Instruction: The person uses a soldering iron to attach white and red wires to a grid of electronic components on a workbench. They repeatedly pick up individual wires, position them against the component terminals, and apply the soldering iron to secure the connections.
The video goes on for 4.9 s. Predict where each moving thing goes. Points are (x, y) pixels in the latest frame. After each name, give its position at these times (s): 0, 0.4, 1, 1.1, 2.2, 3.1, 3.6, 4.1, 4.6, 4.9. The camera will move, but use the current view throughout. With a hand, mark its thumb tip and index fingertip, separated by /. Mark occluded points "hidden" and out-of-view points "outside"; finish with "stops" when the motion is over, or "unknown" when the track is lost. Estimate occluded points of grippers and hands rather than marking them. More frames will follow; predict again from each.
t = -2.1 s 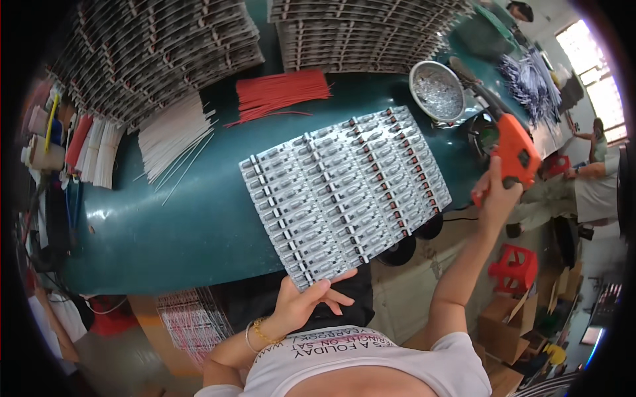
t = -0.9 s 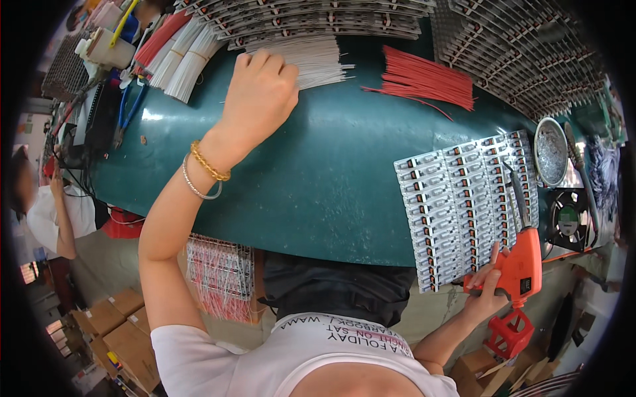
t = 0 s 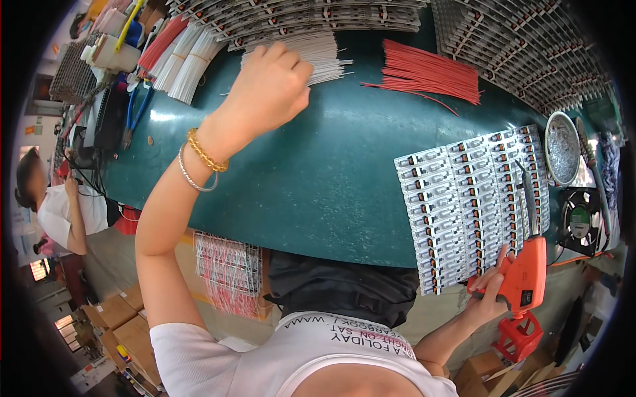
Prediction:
orange soldering gun: (531, 256) (529, 257) (543, 309) (542, 312) (492, 275) (474, 282) (480, 289) (477, 295) (478, 299) (484, 303)
small bunch of white wires: hidden hidden (347, 134) (352, 148) (362, 170) (357, 185) (354, 185) (357, 193) (361, 193) (356, 192)
left hand: (298, 86)/(298, 79) (306, 66)/(307, 62) (360, 136)/(351, 138) (371, 148)/(360, 151) (380, 164)/(368, 164) (373, 180)/(364, 180) (372, 177)/(363, 177) (379, 189)/(368, 190) stops
right hand: (498, 273)/(510, 252) (497, 273)/(510, 252) (493, 330)/(526, 291) (487, 338)/(521, 291) (459, 317)/(466, 281) (426, 323)/(448, 293) (441, 330)/(455, 282) (430, 332)/(451, 297) (437, 352)/(454, 293) (440, 343)/(455, 291)

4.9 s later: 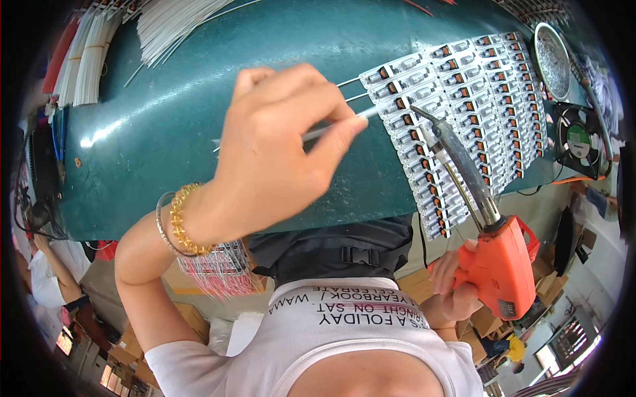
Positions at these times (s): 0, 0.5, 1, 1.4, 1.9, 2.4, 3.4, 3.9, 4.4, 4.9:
orange soldering gun: (501, 243) (479, 243) (491, 253) (481, 254) (484, 258) (479, 261) (493, 243) (491, 244) (494, 243) (495, 248)
small bunch of white wires: (314, 133) (333, 146) (339, 111) (335, 143) (341, 148) (344, 157) (308, 134) stops
left hand: (346, 125)/(334, 127) (349, 139)/(338, 141) (344, 129)/(340, 128) (362, 148)/(349, 156) (362, 147)/(351, 156) (365, 160)/(360, 161) (210, 18)/(210, 3) outside (214, 6)/(211, 2) (218, 13)/(211, 12)
right hand: (462, 299)/(463, 229) (445, 293)/(462, 238) (460, 315)/(463, 244) (438, 293)/(451, 253) (434, 283)/(442, 252) (442, 300)/(439, 269) (465, 286)/(468, 235) (463, 282)/(465, 235) (465, 279)/(468, 234) (463, 284)/(468, 239)

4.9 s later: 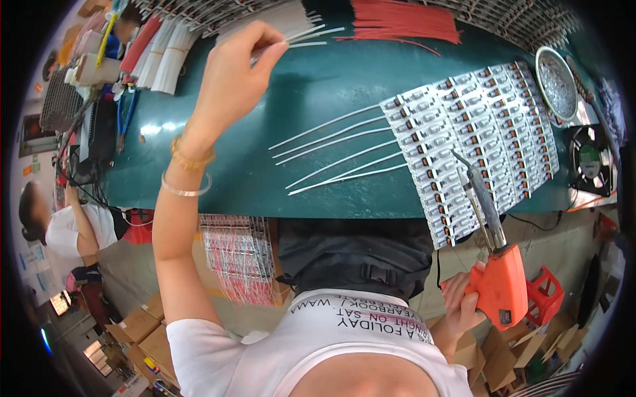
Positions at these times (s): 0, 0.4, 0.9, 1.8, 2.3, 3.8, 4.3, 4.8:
orange soldering gun: (503, 265) (501, 298) (481, 289) (487, 304) (490, 301) (488, 308) (477, 314) (475, 316)
small bunch of white wires: (288, 42) (360, 199) (360, 204) (365, 210) (365, 210) (384, 210) (390, 217) (389, 217)
left hand: (281, 49)/(277, 48) (358, 198)/(352, 199) (360, 199)/(358, 203) (377, 201)/(376, 202) (377, 198)/(375, 200) (381, 214)/(384, 212) (393, 215)/(398, 217) (389, 215)/(394, 216)
right hand: (469, 298)/(478, 257) (457, 320)/(465, 291) (438, 309)/(436, 298) (440, 319)/(439, 308) (456, 341)/(466, 291) (454, 339)/(464, 287) (437, 328)/(439, 322) (433, 331)/(437, 322)

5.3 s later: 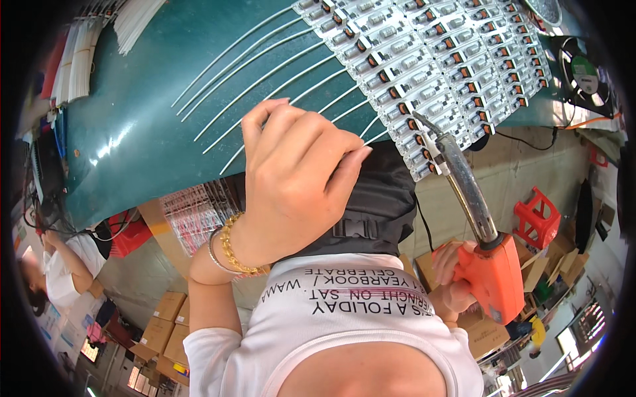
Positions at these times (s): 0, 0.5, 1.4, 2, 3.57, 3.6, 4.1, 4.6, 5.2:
orange soldering gun: (496, 258) (500, 230) (480, 266) (490, 280) (471, 269) (473, 271) (485, 279) (473, 275) (508, 280)
small bunch of white wires: (350, 144) (317, 149) stops
small bunch of white wires: hidden hidden (338, 175) (338, 175) (341, 188) (341, 188) (339, 186) (350, 192) (339, 188)
left hand: (350, 149)/(351, 146) outside (355, 158)/(352, 158) (355, 159)/(355, 156) (361, 175)/(356, 178) (361, 175)/(356, 178) (359, 175)/(356, 177) (364, 180)/(364, 182) (314, 193)/(306, 189)
right hand: (451, 293)/(464, 239) (474, 259)/(478, 215) (442, 288)/(441, 264) (438, 286)/(433, 271) (429, 294)/(430, 280) (429, 295)/(433, 278) (437, 296)/(434, 283) (436, 295)/(431, 288) (477, 295)/(488, 243)

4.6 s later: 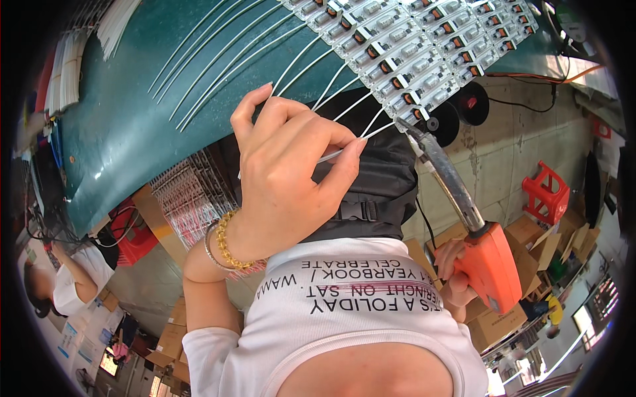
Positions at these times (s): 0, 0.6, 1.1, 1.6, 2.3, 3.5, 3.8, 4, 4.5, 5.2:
orange soldering gun: (486, 246) (525, 246) (613, 249) hidden (573, 127) (482, 96) (510, 119) (493, 126) (499, 143) (494, 161)
small bunch of white wires: (328, 156) (314, 151) (307, 157) stops
small bunch of red wires: hidden hidden hidden hidden outside (208, 42) (200, 50) (217, 53) (218, 51) (223, 55)
left hand: (345, 143)/(343, 144) (291, 163)/(280, 158) outside outside outside (229, 21)/(220, 27) (224, 31)/(215, 34) (243, 35)/(230, 42) (244, 33)/(231, 40) (249, 40)/(236, 45)
right hand: (447, 271)/(441, 266) (493, 267)/(498, 207) unknown

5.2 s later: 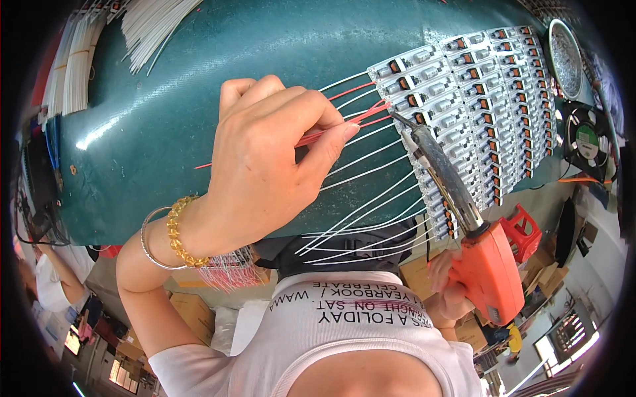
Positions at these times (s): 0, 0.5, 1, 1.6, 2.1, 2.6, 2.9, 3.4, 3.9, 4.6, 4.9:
orange soldering gun: (485, 247) (490, 254) (500, 260) (481, 252) (485, 249) (490, 256) (493, 264) (482, 261) (494, 270) (476, 270) (482, 268)
small bunch of red wires: (309, 138) (314, 140) (314, 154) (324, 157) (325, 155) (323, 156) (331, 168) (336, 169) (338, 173) (347, 178) (345, 176)
left hand: (341, 130)/(328, 134) (339, 130)/(328, 133) (334, 148)/(335, 146) (348, 145)/(342, 153) (350, 144)/(343, 152) (350, 144)/(341, 151) (356, 158)/(351, 167) (357, 159)/(352, 168) (364, 163)/(359, 171) (367, 169)/(362, 177) (365, 170)/(362, 173)
right hand: (432, 282)/(438, 254) (439, 296)/(461, 244) (461, 304)/(470, 238) (430, 277)/(429, 261) (431, 277)/(431, 257) (435, 296)/(457, 248) (454, 308)/(460, 251) (431, 281)/(433, 264) (456, 314)/(463, 254) (429, 286)/(433, 275) (432, 280)/(437, 272)

